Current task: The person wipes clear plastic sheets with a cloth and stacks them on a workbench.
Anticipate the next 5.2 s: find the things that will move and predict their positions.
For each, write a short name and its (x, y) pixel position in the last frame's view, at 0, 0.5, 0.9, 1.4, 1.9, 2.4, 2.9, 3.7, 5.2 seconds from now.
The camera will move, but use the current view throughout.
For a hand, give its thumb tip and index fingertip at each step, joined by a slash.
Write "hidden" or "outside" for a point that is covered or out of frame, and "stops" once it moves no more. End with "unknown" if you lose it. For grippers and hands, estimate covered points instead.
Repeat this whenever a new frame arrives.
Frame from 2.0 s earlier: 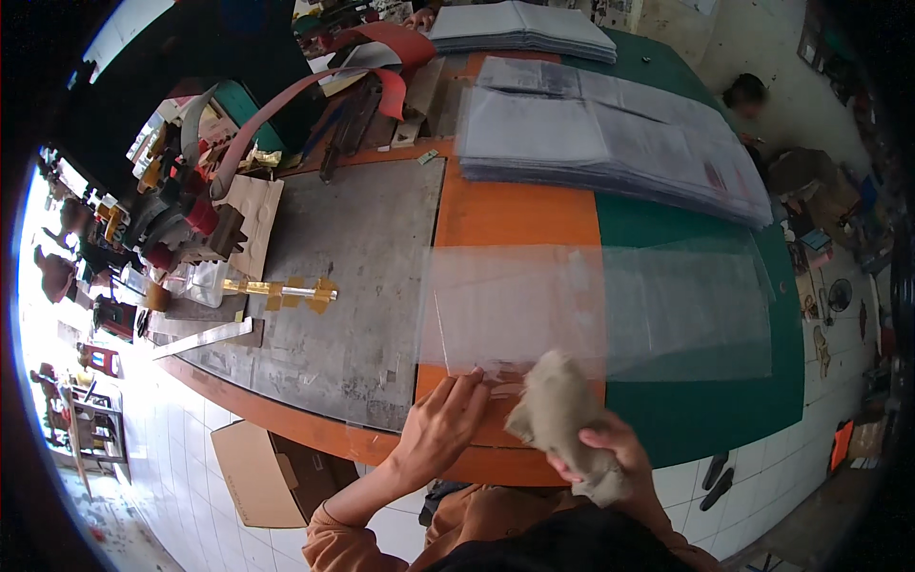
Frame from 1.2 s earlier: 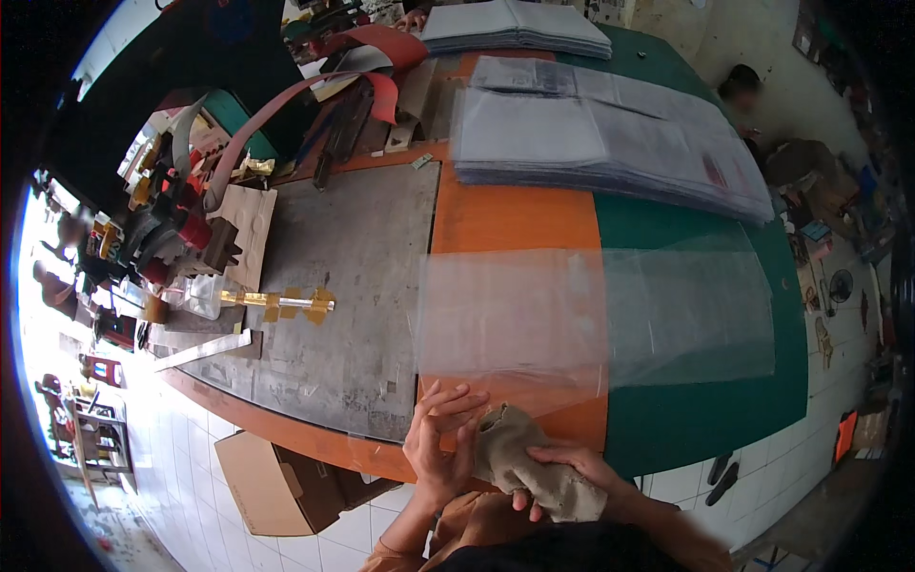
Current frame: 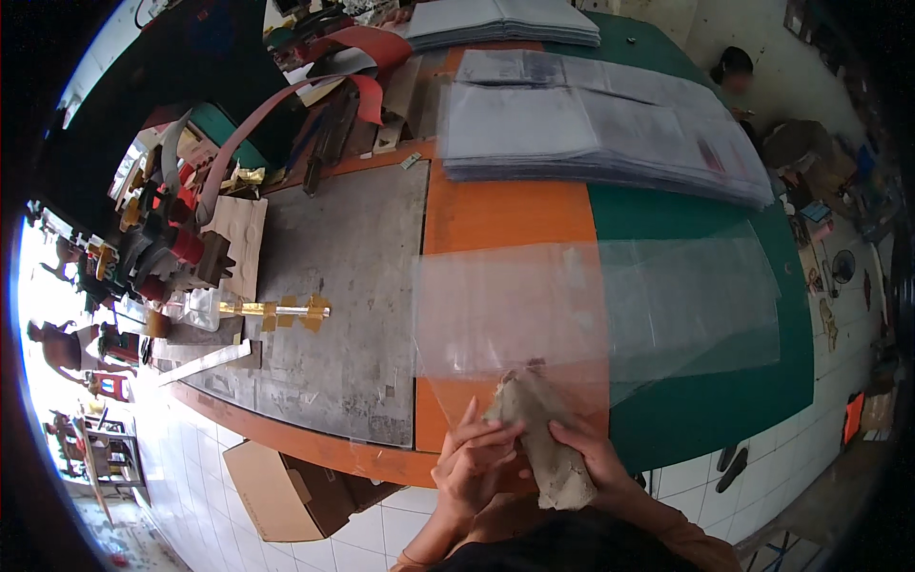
beige wiping cloth: (545, 436) (542, 434) (573, 393) (630, 366) (589, 374) (527, 399) (460, 421) (678, 365) (599, 453)
clear plastic sheet: (598, 340) (599, 338) (594, 354) (599, 369) (567, 396) (591, 420) (559, 417) (562, 385) (553, 350)
left hand: (507, 445)/(508, 442) (483, 435)/(497, 394) (512, 459)/(532, 425) (509, 485)/(514, 454) (649, 295)/(632, 312) (702, 340)/(695, 327) (424, 395)/(441, 380) (317, 406)/(330, 399) (733, 256)/(724, 254)
right hand: (556, 422)/(532, 419) (546, 427)/(526, 422) (597, 382)/(565, 380) (660, 351)/(639, 335) (600, 371)/(602, 340) (524, 468)/(513, 424) (473, 459)/(470, 436) (714, 354)/(688, 331) (604, 438)/(599, 414)

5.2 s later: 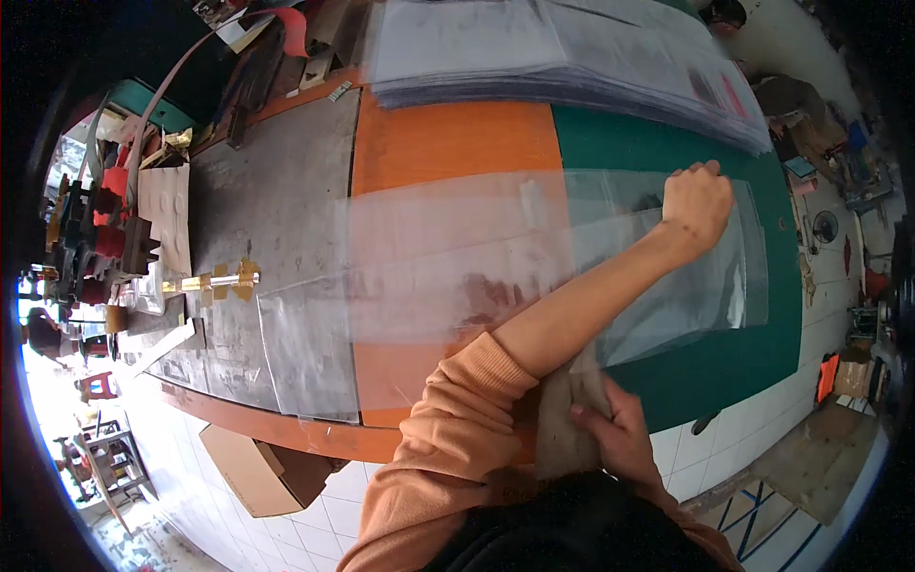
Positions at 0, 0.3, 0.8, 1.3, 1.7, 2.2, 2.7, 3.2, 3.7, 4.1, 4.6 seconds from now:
beige wiping cloth: (569, 422) (617, 397) (695, 296) (713, 352) (725, 316) (725, 316) (725, 316) (725, 316) (716, 304) (419, 223) (749, 207)
clear plastic sheet: (515, 297) (530, 289) (534, 298) (521, 296) (545, 283) (599, 273) outside (593, 41) stops
left hand: (727, 202)/(715, 198) (732, 186)/(716, 185) (735, 207)/(717, 206) (712, 193)/(699, 189) (752, 186)/(735, 173) (526, 273)/(514, 235) (314, 18)/outside (356, 197)/(347, 125) (391, 309)/(366, 241) (390, 256)/(370, 199) (379, 257)/(352, 200)
right hand: (574, 406)/(569, 375) (630, 385)/(611, 351) (729, 280)/(712, 251) (744, 363)/(738, 337) (784, 303)/(793, 267) (810, 185)/(802, 170) (827, 102)/(822, 95) (771, 180)/(765, 145) (714, 302)/(721, 257) (437, 265)/(409, 243) (765, 217)/(752, 179)

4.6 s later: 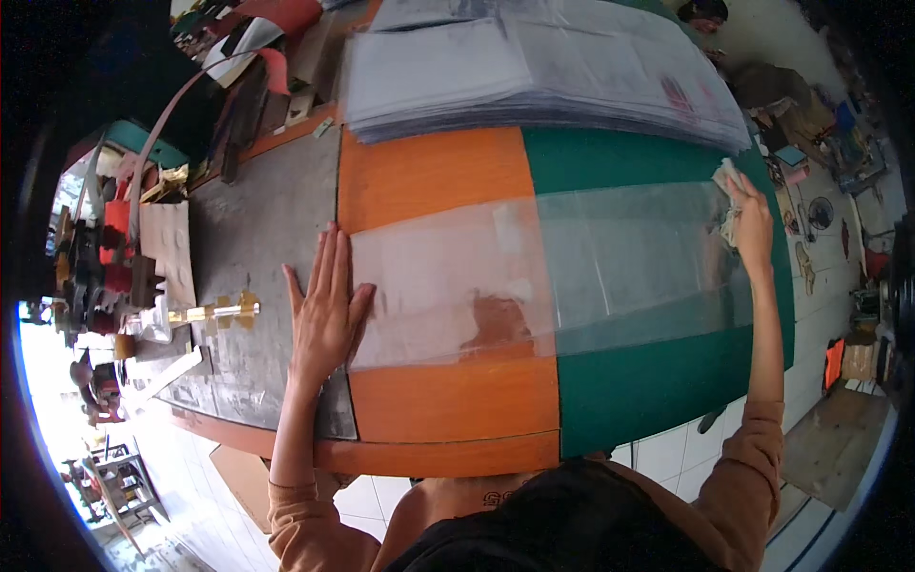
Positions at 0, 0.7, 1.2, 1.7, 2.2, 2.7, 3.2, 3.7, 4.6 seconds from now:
beige wiping cloth: (731, 204) (681, 350) (681, 350) (664, 335) (419, 359) (734, 189) (598, 313) (492, 410) (428, 289)
clear plastic sheet: (550, 275) (559, 271) (536, 282) (540, 316) stops
left hand: (365, 286)/(337, 234) (399, 302)/(398, 304) (311, 422)/(313, 456) (424, 444)/(399, 395) (398, 445)/(395, 417) (399, 450)/(391, 418) (455, 480)/(419, 387) (470, 420)/(452, 410) (187, 187)/(186, 156)
right hand: (748, 213)/(731, 176) (690, 236)/(678, 169) (794, 193)/(784, 161) (664, 348)/(681, 306) (444, 383)/(412, 350) (736, 195)/(742, 192) (679, 299)/(642, 270) (564, 398)/(585, 329) (700, 62)/(680, 64)

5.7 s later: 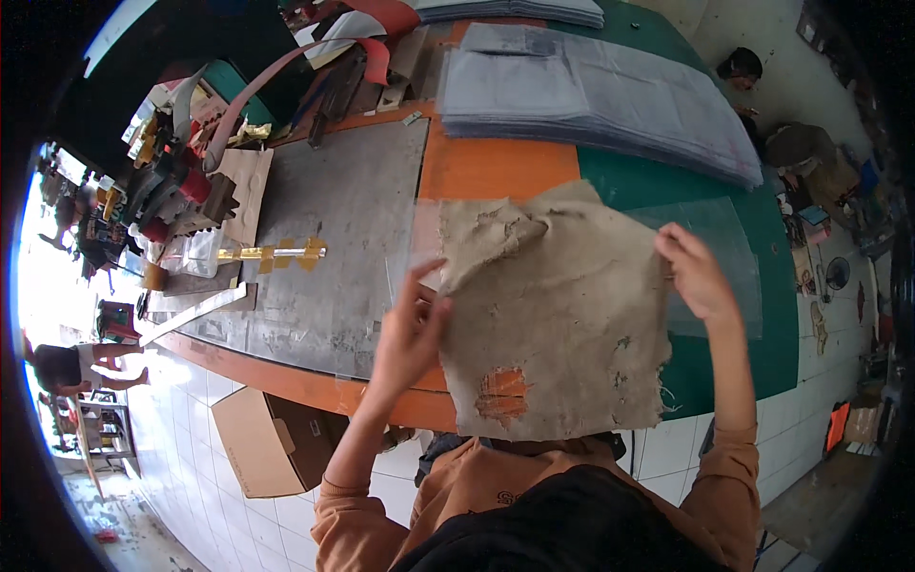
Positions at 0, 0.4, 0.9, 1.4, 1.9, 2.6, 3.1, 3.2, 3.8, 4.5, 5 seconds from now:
beige wiping cloth: (553, 315) (542, 161) (533, 304) (542, 304) (538, 294) (537, 284) (515, 213) (519, 217) (526, 319) (536, 310) (612, 303)
left hand: (449, 305)/(435, 262) (398, 175)/(377, 120) (445, 417)/(445, 397) (430, 299)/(429, 273) (445, 262)/(440, 232) (450, 233)/(448, 229) (409, 209)/(403, 196) (404, 260)/(397, 236) (420, 351)/(396, 310) (443, 347)/(408, 284) (577, 313)/(584, 263)
right hand: (654, 240)/(659, 241) (730, 157)/(721, 117) (656, 365)/(658, 348) (632, 247)/(634, 233) (594, 233)/(598, 202) (591, 233)/(592, 199) (641, 191)/(645, 175) (665, 226)/(672, 203) (627, 289)/(625, 264) (493, 391)/(517, 314) (675, 313)/(672, 293)

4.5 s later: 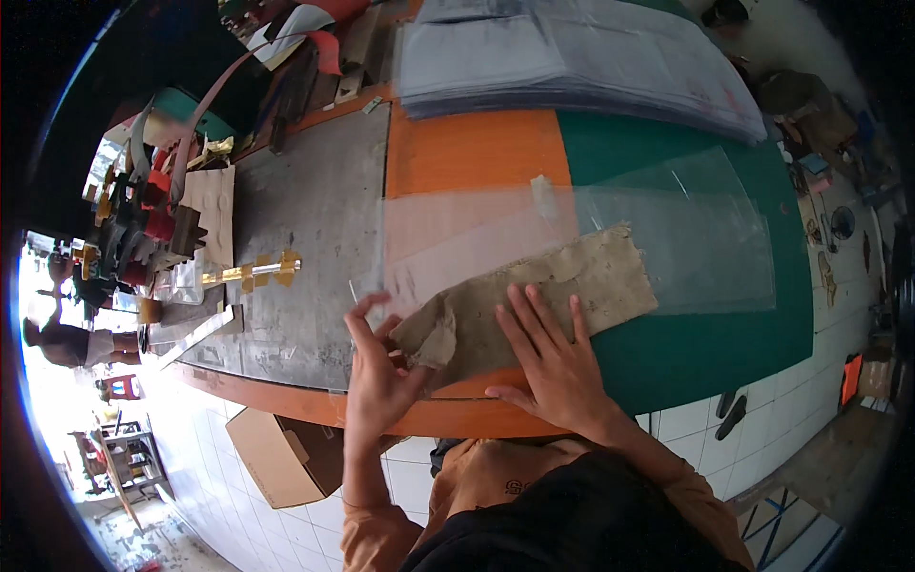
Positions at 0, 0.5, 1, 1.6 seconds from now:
beige wiping cloth: (526, 303) (607, 294) (594, 294) (583, 288)
left hand: (430, 354)/(384, 293) (568, 309)/(572, 251) (545, 301)/(546, 267) (546, 306)/(540, 262)
right hand: (489, 391)/(507, 307) (679, 292)/(676, 268) (640, 309)/(646, 284) (617, 281)/(636, 243)

